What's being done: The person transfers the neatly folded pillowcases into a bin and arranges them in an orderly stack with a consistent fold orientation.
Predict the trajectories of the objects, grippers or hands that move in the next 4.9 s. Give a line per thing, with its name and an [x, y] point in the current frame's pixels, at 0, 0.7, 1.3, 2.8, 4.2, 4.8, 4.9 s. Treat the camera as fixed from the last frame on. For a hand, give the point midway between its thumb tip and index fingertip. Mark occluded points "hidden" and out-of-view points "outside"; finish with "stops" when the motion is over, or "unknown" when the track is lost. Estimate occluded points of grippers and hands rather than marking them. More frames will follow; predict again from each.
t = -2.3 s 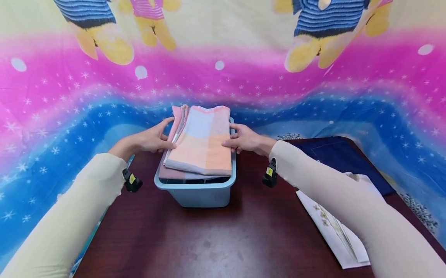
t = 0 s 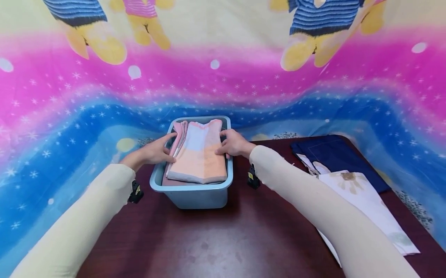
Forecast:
pink and peach plaid pillowcase: [197, 151] [197, 153] [206, 165] stops
left hand: [179, 145] [179, 147] [180, 152] [177, 149] [203, 162] [213, 167] [213, 167]
right hand: [219, 142] [218, 143] [216, 146] [219, 142] [249, 157] [262, 164] [263, 164]

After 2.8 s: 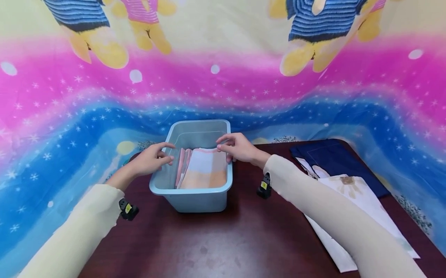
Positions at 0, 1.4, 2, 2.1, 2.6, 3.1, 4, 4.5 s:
left hand: [177, 152] [203, 165] [212, 170] [213, 170] [224, 164] [237, 163] [272, 175] [282, 184]
right hand: [219, 145] [248, 160] [261, 167] [262, 167] [269, 166] [273, 166] [284, 166] [295, 167]

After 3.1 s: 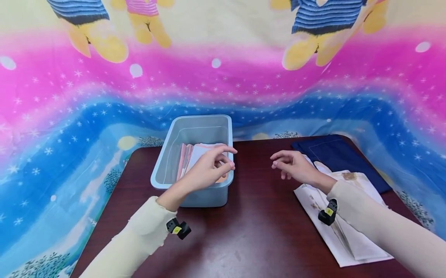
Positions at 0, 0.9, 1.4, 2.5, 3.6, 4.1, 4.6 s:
white floral pillowcase: [349, 224] [349, 224] [349, 224] [349, 224] [349, 224] [350, 219] [351, 213]
left hand: [238, 159] [273, 171] [284, 180] [279, 192] [272, 196] stops
right hand: [274, 162] [286, 162] [297, 163] [327, 169] [366, 178] unknown

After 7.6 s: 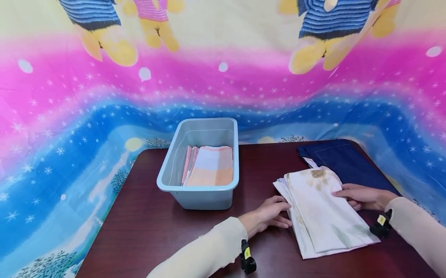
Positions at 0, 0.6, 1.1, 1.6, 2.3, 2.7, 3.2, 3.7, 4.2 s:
white floral pillowcase: [323, 212] [315, 210] [301, 208] stops
left hand: [293, 205] [290, 202] [279, 201] [274, 206] stops
right hand: [339, 196] [326, 193] [325, 199] [320, 200] [325, 202] stops

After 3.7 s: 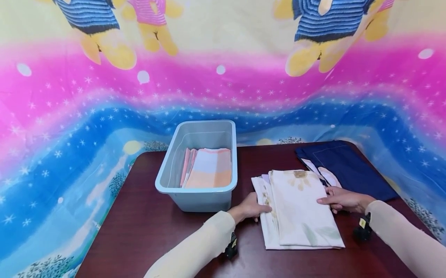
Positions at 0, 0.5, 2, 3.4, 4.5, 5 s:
white floral pillowcase: [297, 208] [297, 208] [300, 207] [300, 193] [296, 179] [287, 173]
left hand: [274, 208] [274, 209] [279, 206] [274, 191] [271, 172] [263, 167]
right hand: [322, 201] [322, 202] [323, 197] [331, 182] [324, 160] [317, 155]

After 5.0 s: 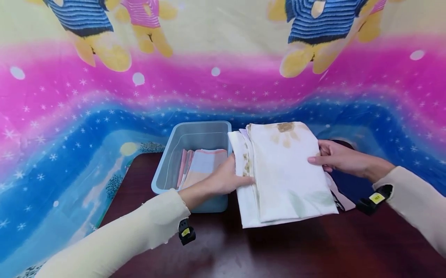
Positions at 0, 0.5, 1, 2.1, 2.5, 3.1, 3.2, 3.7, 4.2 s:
white floral pillowcase: [281, 174] [274, 171] [264, 167] [241, 165] [233, 166] [222, 162] [221, 161] [212, 156] [203, 154]
left hand: [257, 169] [251, 169] [241, 160] [218, 158] [210, 159] [201, 156] [200, 154] [193, 149] [185, 146]
right hand: [310, 156] [303, 154] [292, 152] [269, 150] [263, 152] [254, 148] [252, 146] [244, 143] [234, 140]

